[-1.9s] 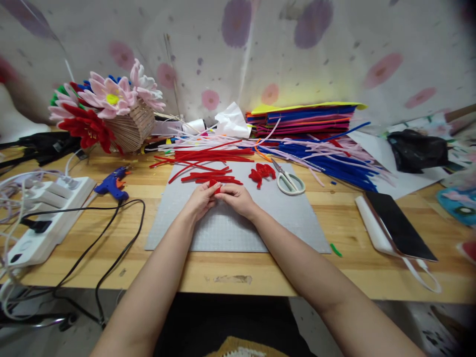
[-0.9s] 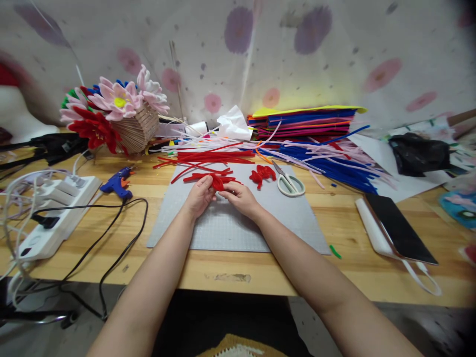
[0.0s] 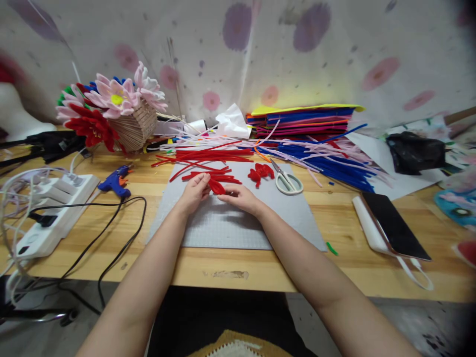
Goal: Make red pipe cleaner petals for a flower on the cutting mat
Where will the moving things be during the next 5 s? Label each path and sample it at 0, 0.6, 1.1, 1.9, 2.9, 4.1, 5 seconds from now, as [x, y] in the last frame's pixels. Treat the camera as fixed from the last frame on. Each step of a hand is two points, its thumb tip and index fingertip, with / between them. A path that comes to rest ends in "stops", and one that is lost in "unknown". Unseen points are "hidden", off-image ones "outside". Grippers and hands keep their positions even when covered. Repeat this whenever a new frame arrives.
red pipe cleaner petal: [216, 186] [220, 191] [217, 187] [245, 171] [247, 169] [250, 173] [247, 170]
left hand: [179, 174]/[174, 182] [186, 180]/[181, 186] [182, 176]/[177, 184] [162, 172]/[165, 178] [157, 173]/[158, 172] [148, 173]/[149, 170] [186, 179]/[184, 183]
right hand: [185, 192]/[182, 194] [183, 190]/[188, 196] [186, 188]/[181, 188] [215, 171]/[214, 170] [213, 179]/[205, 174] [234, 172]/[225, 162] [194, 176]/[191, 183]

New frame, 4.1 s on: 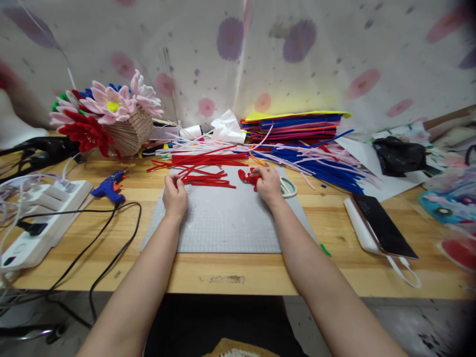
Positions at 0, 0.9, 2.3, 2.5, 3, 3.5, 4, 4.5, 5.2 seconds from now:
short red pipe cleaner: hidden [219, 189] [216, 192] [223, 191] [225, 192] [230, 194] [223, 195] [217, 200] [217, 200]
short red pipe cleaner: hidden hidden hidden hidden hidden hidden hidden [210, 186] [218, 194]
left hand: [144, 178]/[145, 175] [181, 184]/[180, 188] [194, 199]/[191, 200] [193, 201]/[192, 201] [198, 202]/[198, 201] [203, 203]/[199, 205] [190, 200]/[188, 195] [157, 180]/[159, 178] [170, 185]/[173, 181]
right hand: [229, 176]/[219, 166] [190, 180]/[187, 187] [185, 187]/[189, 191] [193, 183]/[184, 185] [192, 179]/[187, 185] [196, 179]/[194, 184] [192, 183]/[192, 188] [193, 184]/[194, 185] [197, 182]/[197, 168]

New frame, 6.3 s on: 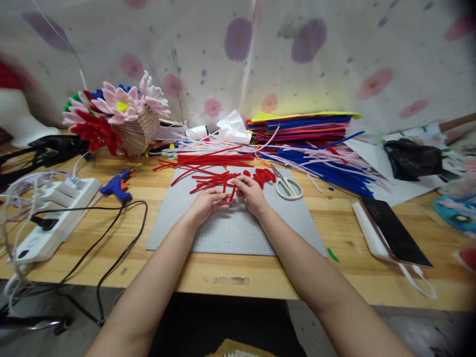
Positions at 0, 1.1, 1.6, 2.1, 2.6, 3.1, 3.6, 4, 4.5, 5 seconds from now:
short red pipe cleaner: [232, 191] [233, 189] [236, 192] [237, 191] [235, 190] [223, 196] stops
short red pipe cleaner: hidden hidden hidden hidden hidden hidden hidden [220, 181] [233, 202] [238, 198]
left hand: [194, 193]/[191, 193] [199, 198]/[199, 198] [206, 202]/[203, 203] [206, 202]/[203, 202] [203, 201]/[201, 202] [174, 187]/[173, 188] [171, 189]/[165, 171] [169, 187]/[169, 177] [172, 185]/[177, 180] [174, 184]/[177, 178]
right hand: [200, 178]/[201, 182] [205, 175]/[197, 179] [204, 179]/[206, 183] [204, 177]/[204, 178] [202, 177]/[205, 179] [202, 181]/[202, 181] [205, 183]/[203, 183] [205, 177]/[205, 179] [198, 177]/[201, 168] [193, 187]/[189, 197]

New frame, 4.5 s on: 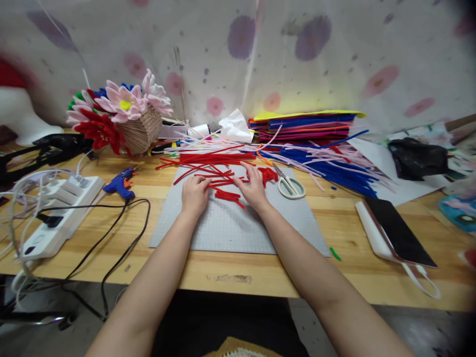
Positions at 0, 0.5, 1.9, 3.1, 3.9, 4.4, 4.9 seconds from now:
short red pipe cleaner: [235, 200] [240, 197] [230, 187] [237, 193] [238, 188] [234, 186] [240, 188]
left hand: [174, 184]/[179, 178] [175, 183]/[179, 176] [201, 192]/[202, 192] [204, 194]/[207, 194] [211, 196]/[208, 197] [207, 195]/[205, 197] [212, 194]/[207, 199]
right hand: [200, 176]/[203, 166] [195, 186]/[191, 195] [198, 180]/[200, 181] [205, 176]/[204, 180] [203, 173]/[208, 174] [202, 172]/[201, 176] unknown

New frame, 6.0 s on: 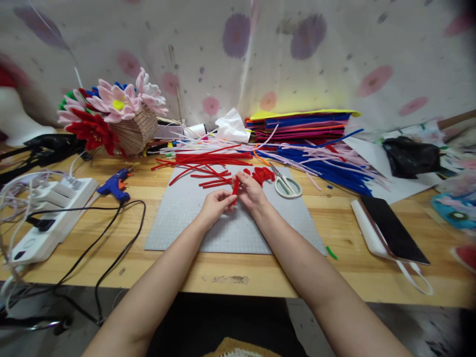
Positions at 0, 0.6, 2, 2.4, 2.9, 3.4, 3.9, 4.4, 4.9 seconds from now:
short red pipe cleaner: hidden [226, 198] [223, 194] [223, 191] [225, 188] [225, 186] [226, 186] [214, 181] [217, 181]
short red pipe cleaner: hidden [226, 194] [225, 190] [225, 188] [228, 185] [226, 183] [227, 184] [216, 180] [220, 180]
short red pipe cleaner: [236, 187] [233, 206] stops
left hand: [205, 194]/[201, 196] [183, 190]/[182, 186] [189, 192]/[188, 192] [188, 195]/[188, 192] [190, 192]/[189, 191] [189, 190]/[187, 190] [189, 189]/[190, 190] [185, 184]/[183, 184] [185, 184]/[183, 186]
right hand: [201, 170]/[203, 175] [199, 180]/[201, 181] [191, 189]/[191, 180] [195, 188]/[193, 181] [199, 180]/[199, 177] [201, 178]/[202, 176] [200, 181]/[197, 177] [186, 186]/[185, 186] [189, 183]/[191, 186]

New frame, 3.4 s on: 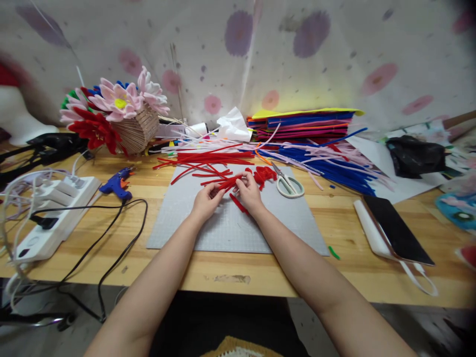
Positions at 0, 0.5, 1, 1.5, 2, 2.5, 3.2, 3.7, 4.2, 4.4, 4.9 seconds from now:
short red pipe cleaner: [227, 185] [228, 186] [216, 181] [219, 180] [216, 179] [219, 183] [224, 183] [223, 182] [216, 187] [216, 186] [210, 181]
short red pipe cleaner: [228, 182] [230, 183] [218, 180] [222, 179] [219, 178] [222, 181] [226, 180] [225, 179] [218, 189] [218, 188] [212, 182]
short red pipe cleaner: [224, 186] [224, 187] [222, 184] [225, 182] [225, 182] [224, 186] [224, 189] [224, 191] [215, 197] [217, 199] [216, 184]
left hand: [191, 189]/[189, 189] [191, 188]/[192, 190] [187, 183]/[185, 183] [187, 183]/[185, 186] [182, 181]/[181, 181] [183, 182]/[182, 183] [189, 184]/[185, 188] [187, 182]/[185, 185] [180, 178]/[178, 181] [180, 176]/[177, 180] [170, 170]/[171, 170]
right hand: [203, 177]/[204, 175] [202, 181]/[199, 177] [188, 185]/[187, 185] [191, 183]/[193, 185] [200, 178]/[197, 174] [196, 183]/[192, 183] [201, 175]/[200, 175] [194, 181]/[191, 180] [186, 197]/[176, 179] [182, 194]/[179, 176] [184, 182]/[186, 194]

